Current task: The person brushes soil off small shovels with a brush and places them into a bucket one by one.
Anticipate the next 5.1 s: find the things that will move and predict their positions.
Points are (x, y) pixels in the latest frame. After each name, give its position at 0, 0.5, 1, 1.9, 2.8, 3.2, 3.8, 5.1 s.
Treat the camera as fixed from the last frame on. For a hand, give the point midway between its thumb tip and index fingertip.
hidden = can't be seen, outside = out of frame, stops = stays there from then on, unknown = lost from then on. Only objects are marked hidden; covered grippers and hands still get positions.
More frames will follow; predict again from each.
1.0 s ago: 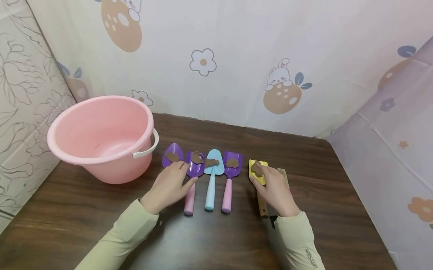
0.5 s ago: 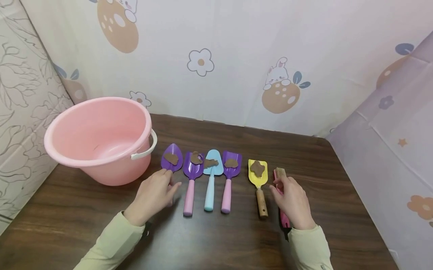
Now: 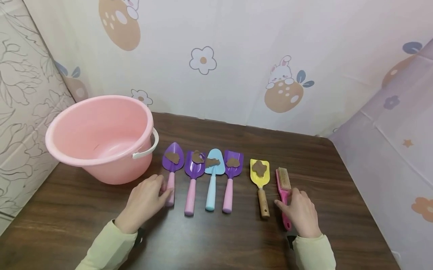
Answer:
pointed purple trowel with pink handle: (173, 165) (173, 165) (173, 165) (173, 161) (173, 159) (188, 164) (202, 174) (210, 185)
pink scrub brush: (284, 194) (284, 194) (284, 180) (280, 173) (274, 165) (255, 158) (233, 180) (227, 181)
flat brown soil clump: (173, 157) (173, 157) (173, 157) (172, 155) (174, 153) (189, 156) (203, 165) (215, 169)
left hand: (172, 193) (171, 193) (174, 185) (178, 179) (175, 177) (187, 184) (202, 195) (209, 207)
right hand: (291, 201) (293, 204) (295, 204) (302, 193) (296, 188) (274, 189) (245, 198) (241, 199)

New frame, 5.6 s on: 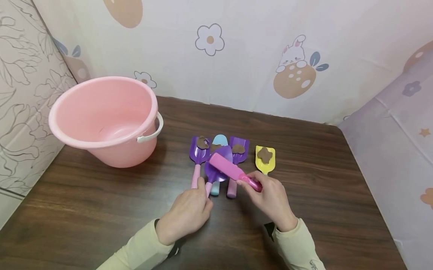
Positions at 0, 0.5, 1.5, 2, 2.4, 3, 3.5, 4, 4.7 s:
pointed purple trowel with pink handle: (214, 173) (215, 173) (214, 172) (213, 174) (214, 172) (212, 170) (211, 169) (217, 164) (216, 170)
pink scrub brush: (237, 173) (240, 171) (248, 172) (233, 179) (236, 176) (265, 162) (249, 170) (230, 177) (263, 163)
flat brown soil clump: hidden hidden (225, 164) (229, 160) (229, 158) (255, 182) stops
right hand: (250, 185) (253, 183) (262, 185) (246, 191) (250, 189) (276, 176) (262, 183) (244, 189) (274, 174)

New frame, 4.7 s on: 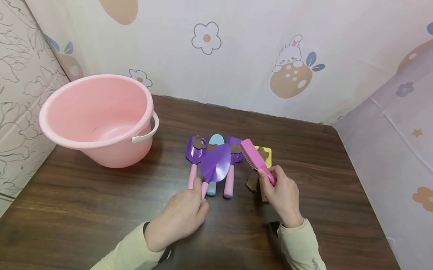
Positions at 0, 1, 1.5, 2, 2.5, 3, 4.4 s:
pointed purple trowel with pink handle: (212, 170) (217, 164) (217, 165) (218, 171) (220, 168) (220, 165) (228, 178)
pink scrub brush: (259, 163) (224, 193) (229, 189) (249, 174) (249, 176) (226, 194) (257, 168)
left hand: (209, 197) (214, 191) (215, 192) (215, 199) (216, 195) (218, 191) (221, 204)
right hand: (271, 174) (237, 200) (237, 196) (255, 183) (255, 186) (235, 205) (266, 177)

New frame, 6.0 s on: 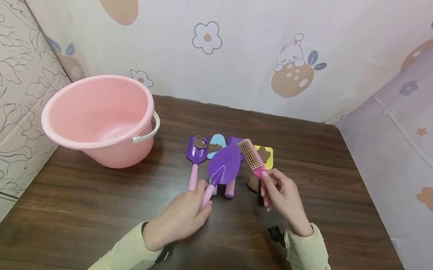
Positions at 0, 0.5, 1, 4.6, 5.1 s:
pointed purple trowel with pink handle: (220, 172) (196, 148) (166, 121) hidden (116, 135)
pink scrub brush: (258, 169) (263, 168) (267, 170) hidden (271, 178)
left hand: (215, 200) (191, 178) (156, 155) unknown
right hand: (268, 179) (273, 179) (277, 180) unknown

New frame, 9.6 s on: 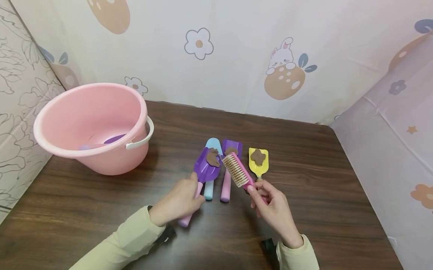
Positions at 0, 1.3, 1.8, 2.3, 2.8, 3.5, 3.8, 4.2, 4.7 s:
square purple scoop shovel with pink handle: (201, 182) (205, 192) (205, 193) stops
pink scrub brush: (246, 182) (232, 189) (235, 186) (253, 174) (252, 175) (228, 191) (230, 189) (241, 179) (250, 177)
curled brown soil clump: (213, 157) (221, 166) (223, 164) (234, 170) (246, 177) (246, 177) (246, 177) hidden hidden
left hand: (206, 193) (211, 201) (211, 204) (208, 208) (209, 206) (211, 205) (211, 207) (210, 211) (210, 210)
right hand: (256, 191) (245, 198) (249, 195) (265, 183) (263, 185) (241, 200) (244, 198) (254, 189) (262, 186)

